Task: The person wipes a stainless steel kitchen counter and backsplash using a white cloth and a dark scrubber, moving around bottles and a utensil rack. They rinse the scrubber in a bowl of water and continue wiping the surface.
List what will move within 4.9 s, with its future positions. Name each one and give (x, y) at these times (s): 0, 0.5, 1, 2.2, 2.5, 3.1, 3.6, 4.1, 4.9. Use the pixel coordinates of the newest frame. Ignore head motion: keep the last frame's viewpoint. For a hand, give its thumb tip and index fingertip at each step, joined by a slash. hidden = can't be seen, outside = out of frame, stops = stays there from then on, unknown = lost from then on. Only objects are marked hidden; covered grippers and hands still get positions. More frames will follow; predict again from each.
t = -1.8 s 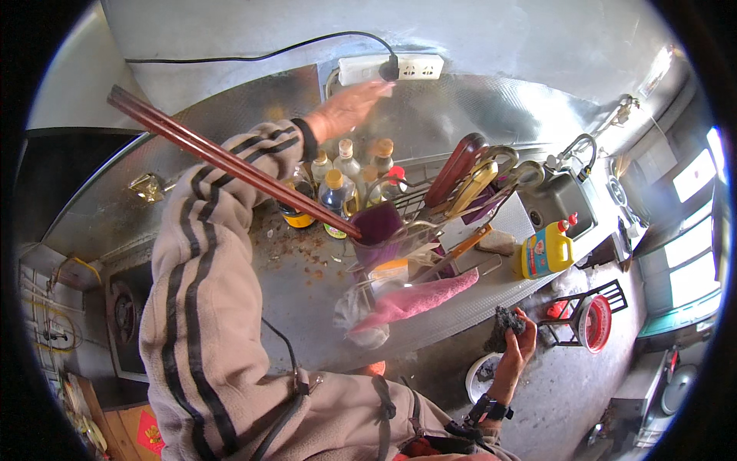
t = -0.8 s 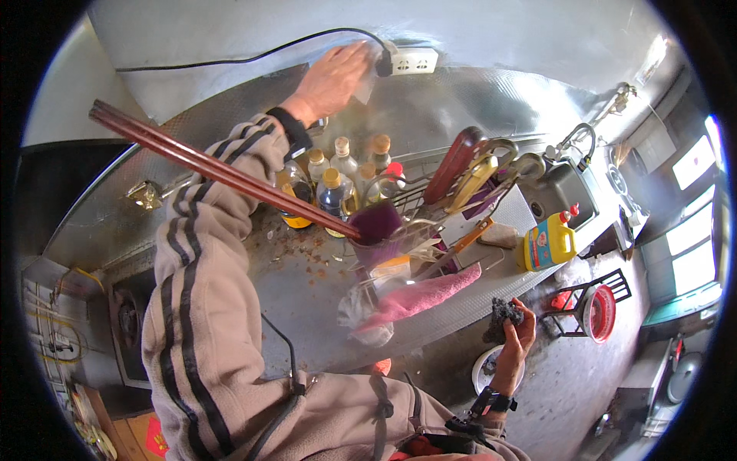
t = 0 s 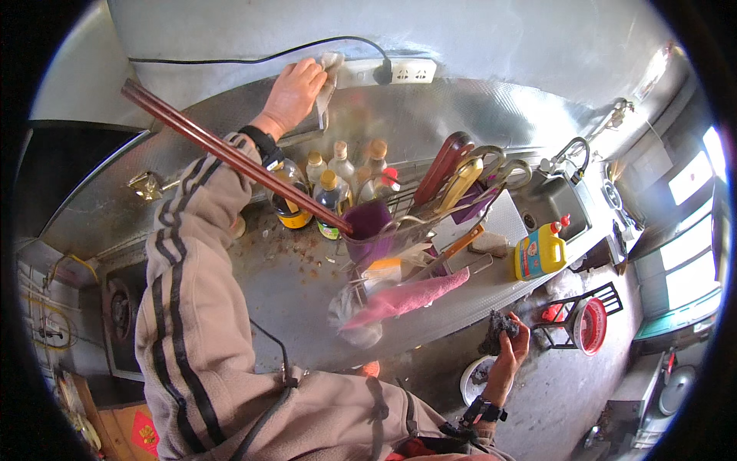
small white cloth: (328, 81) (365, 75) (352, 91) (357, 87) (353, 72) (378, 79) (373, 80) (355, 78) hidden
dark steel wool scrubber: (499, 331) (493, 324) (495, 319) (495, 320) (488, 324) (492, 326) (504, 315) stops
left hand: (319, 86)/(327, 71) (341, 91)/(357, 73) (328, 101)/(347, 84) (332, 106)/(349, 83) (336, 90)/(337, 67) (360, 79)/(375, 61) (354, 78)/(374, 64) (338, 83)/(359, 69) (402, 79)/(399, 79)
right hand: (504, 333)/(513, 319) (500, 326)/(509, 311) (500, 323)/(509, 307) (500, 324)/(509, 309) (494, 329)/(504, 314) (497, 333)/(509, 317) (509, 318)/(518, 304) stops

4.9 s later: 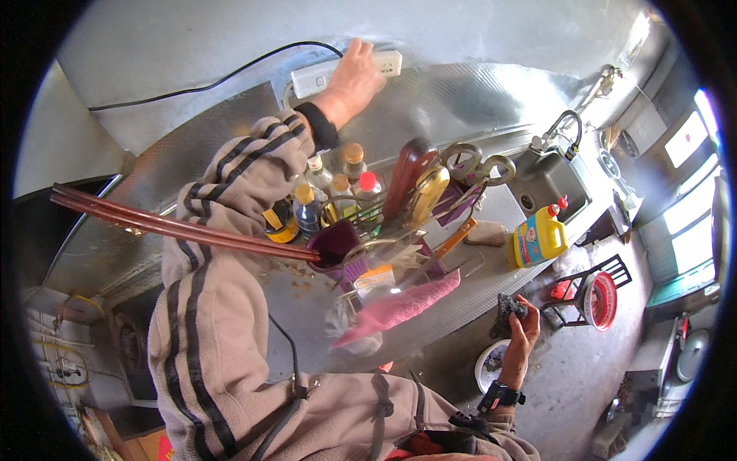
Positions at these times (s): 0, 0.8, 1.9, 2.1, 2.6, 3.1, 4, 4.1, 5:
small white cloth: hidden (395, 125) (337, 78) (337, 56) (252, 74) (172, 101) (256, 91) (281, 82) (288, 96)
dark steel wool scrubber: (508, 313) (506, 313) (502, 302) (494, 298) (494, 297) (488, 295) (493, 301) (494, 305) (494, 312)
left hand: (369, 75)/(366, 76) (375, 122)/(395, 115) (307, 99)/(326, 78) (321, 59)/(331, 45) (236, 89)/(236, 74) (159, 110)/(157, 95) (240, 106)/(240, 95) (264, 95)/(263, 88) (274, 101)/(277, 81)
right hand: (514, 316)/(522, 300) (512, 314)/(520, 298) (509, 304)/(515, 287) (500, 300)/(508, 285) (501, 301)/(507, 283) (496, 296)/(502, 278) (500, 303)/(507, 287) (501, 307)/(507, 290) (502, 312)/(507, 297)

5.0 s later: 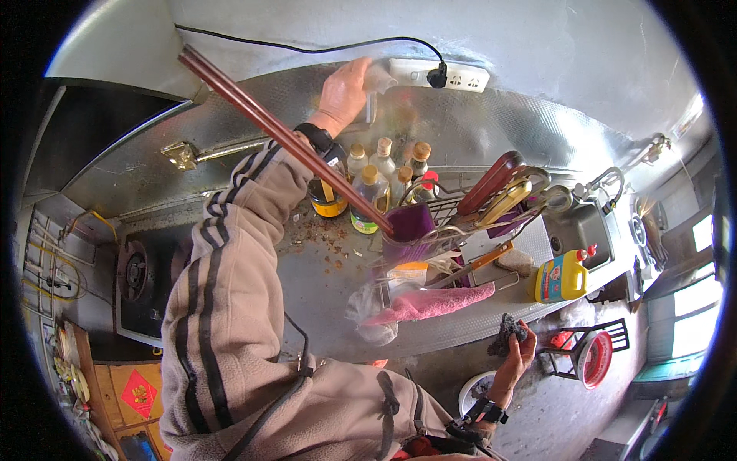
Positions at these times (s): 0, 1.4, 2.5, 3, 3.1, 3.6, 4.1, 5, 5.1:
small white cloth: (378, 81) (383, 76) (382, 81) (380, 94) (382, 74) (383, 112) (379, 107) (369, 127) (368, 126)
left hand: (362, 80)/(372, 64) (381, 82)/(373, 77) (379, 85)/(367, 85) (376, 97)/(368, 96) (377, 78)/(368, 78) (375, 112)/(367, 110) (369, 108)/(363, 105) (359, 127)/(360, 129) (353, 125)/(353, 128)

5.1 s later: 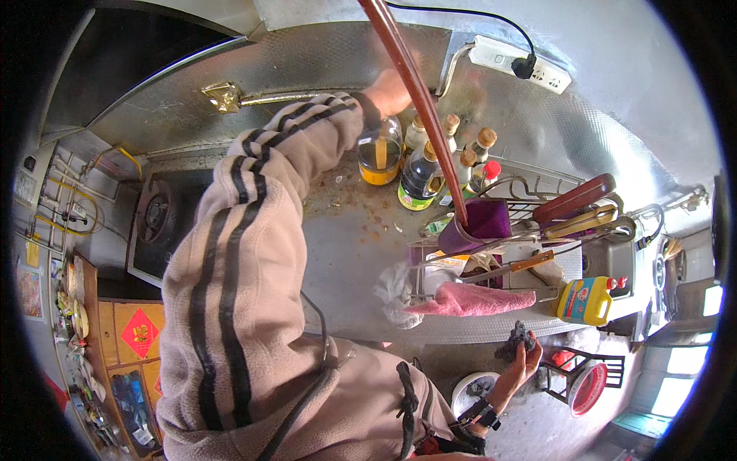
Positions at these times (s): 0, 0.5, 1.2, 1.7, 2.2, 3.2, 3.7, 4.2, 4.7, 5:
small white cloth: (433, 100) (425, 98) (445, 82) (346, 113) (281, 236) (264, 269) (263, 275) (268, 280) (277, 281) (278, 276)
dark steel wool scrubber: (516, 340) (516, 338) (544, 357) (603, 262) (570, 134) (512, 120) (515, 110) (495, 107) (478, 102) (476, 96)
left hand: (418, 95)/(417, 98) (410, 93)/(409, 93) (436, 74)/(433, 73) (343, 118)/(333, 117) (277, 237)/(274, 242) (258, 271)/(258, 274) (258, 278)/(256, 283) (266, 283)/(263, 288) (272, 284)/(271, 287) (277, 283)/(274, 287)
right hand: (523, 343)/(532, 332) (523, 342)/(531, 332) (545, 363)/(561, 353) (603, 268)/(617, 254) (573, 133)/(584, 129) (518, 120)/(525, 119) (516, 111)/(526, 115) (503, 118)/(504, 113) (489, 109)/(486, 104) (486, 103)/(480, 97)

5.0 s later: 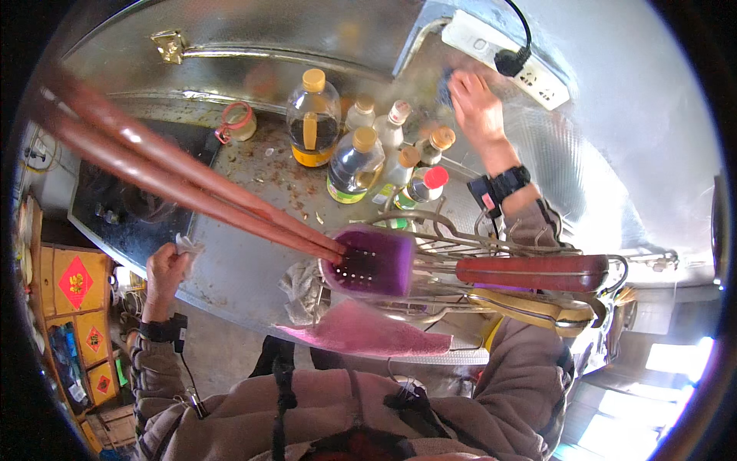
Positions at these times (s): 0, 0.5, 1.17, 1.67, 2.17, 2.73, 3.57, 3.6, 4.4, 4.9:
small white cloth: (188, 249) (199, 252) (199, 263) (197, 263) (191, 251) hidden hidden hidden hidden (206, 247)
dark steel wool scrubber: (448, 88) (434, 74) (521, 124) (494, 115) (520, 130) (497, 154) (483, 176) (489, 180) (477, 143) (499, 175)
left hand: (185, 257)/(182, 261) (192, 255)/(190, 256) (194, 264)/(189, 267) (193, 262)/(189, 264) (187, 259)/(186, 259) (190, 251)/(188, 246) (188, 255)/(186, 246) (188, 255)/(185, 245) (202, 250)/(200, 250) (203, 257)/(201, 257)
right hand: (459, 98)/(452, 90) (451, 91)/(440, 77) (525, 130)/(523, 119) (502, 127)/(500, 116) (525, 139)/(526, 131) (501, 162)/(502, 155) (484, 175)/(486, 169) (493, 178)/(494, 172) (484, 145)/(487, 143) (506, 171)/(512, 172)

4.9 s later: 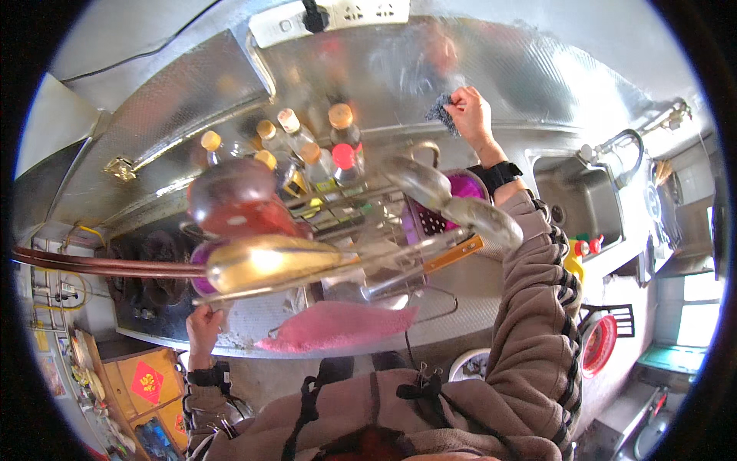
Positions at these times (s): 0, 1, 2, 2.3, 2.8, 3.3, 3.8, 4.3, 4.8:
small white cloth: (219, 304) (236, 303) (300, 363) (362, 386) (400, 423) (424, 401) (428, 392) hidden hidden
dark steel wool scrubber: (442, 113) hidden (397, 376) (384, 380) (418, 415) (437, 397) (438, 386) (466, 382) (462, 370)
left hand: (219, 313)/(218, 314) (233, 308)/(231, 308) (291, 359)/(313, 354) (366, 386)/(381, 365) (412, 419)/(416, 413) (433, 396)/(435, 392) (433, 387)/(432, 382) (460, 383)/(464, 377) (463, 373)/(463, 363)
right hand: (446, 106)/(453, 103) (514, 145)/(516, 140) (405, 378)/(410, 376) (386, 386)/(393, 384) (428, 420)/(433, 413) (456, 404)/(459, 401) (462, 372)/(480, 373) (478, 378)/(475, 377) (462, 367)/(464, 366)

